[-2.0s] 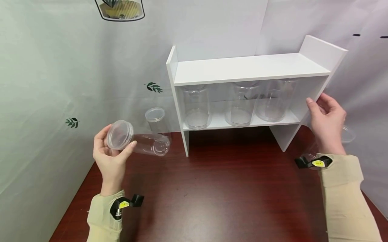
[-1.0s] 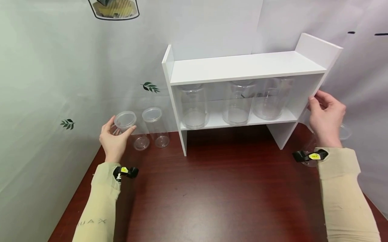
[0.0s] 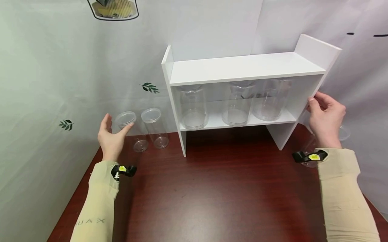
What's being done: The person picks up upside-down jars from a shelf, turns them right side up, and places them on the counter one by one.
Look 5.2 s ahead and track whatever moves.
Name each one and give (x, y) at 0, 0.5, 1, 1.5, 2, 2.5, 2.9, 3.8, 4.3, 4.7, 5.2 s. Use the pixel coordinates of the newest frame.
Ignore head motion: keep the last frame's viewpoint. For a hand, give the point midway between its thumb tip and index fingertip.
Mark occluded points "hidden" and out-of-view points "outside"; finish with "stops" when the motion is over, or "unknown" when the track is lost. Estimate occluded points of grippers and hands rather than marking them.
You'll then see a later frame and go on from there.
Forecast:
wide clear plastic jar with lid: (193, 107) (193, 107) (193, 107) (193, 107) (193, 107) (193, 107) (199, 106) (202, 106) (205, 110) (203, 119) (197, 139)
left hand: (114, 118) (120, 116) (137, 122) (168, 126) (190, 122) (191, 118) (195, 115) (195, 111) (199, 118) (197, 130) (186, 148)

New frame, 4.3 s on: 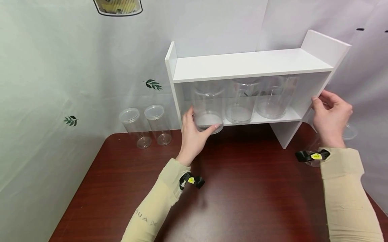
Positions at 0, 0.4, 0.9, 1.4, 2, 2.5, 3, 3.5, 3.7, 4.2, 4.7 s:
wide clear plastic jar with lid: (209, 108) (206, 117) (199, 137) (201, 144) (211, 148) (215, 157) (223, 151) (241, 144) (253, 142) (278, 143) (294, 149)
left hand: (202, 115) (200, 127) (189, 146) (187, 150) (195, 150) (207, 153) (183, 125) (177, 106) (177, 103) (175, 100) (173, 101)
right hand: (317, 92) (317, 92) (317, 92) (320, 90) (225, 150) (217, 158) (227, 155) (241, 152) (252, 148) (276, 147) (295, 155)

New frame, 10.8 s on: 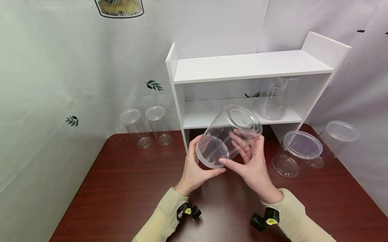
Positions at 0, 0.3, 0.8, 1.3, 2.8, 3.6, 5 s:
wide clear plastic jar with lid: (229, 136) (224, 134) (219, 135) (219, 146) (253, 151) (264, 157) (265, 158)
left hand: (211, 153) (204, 151) (195, 146) (202, 148) (251, 145) (263, 149) unknown
right hand: (231, 147) (234, 146) (286, 120) (328, 87) (321, 84) (323, 83) unknown

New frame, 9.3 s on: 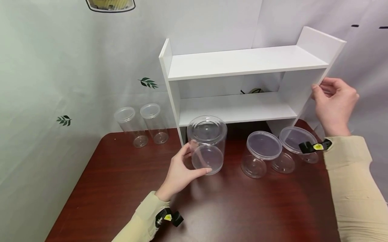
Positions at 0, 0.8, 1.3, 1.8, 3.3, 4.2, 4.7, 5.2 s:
wide clear plastic jar with lid: (207, 145) (194, 149) (193, 146) (197, 149) (207, 167) (209, 159) (212, 159) (215, 160)
left hand: (203, 157) (183, 158) (181, 155) (183, 154) (174, 143) (165, 105) (172, 97) (169, 95)
right hand: (317, 80) (320, 77) (256, 114) (212, 150) (207, 169) (213, 164) (215, 163) (217, 163)

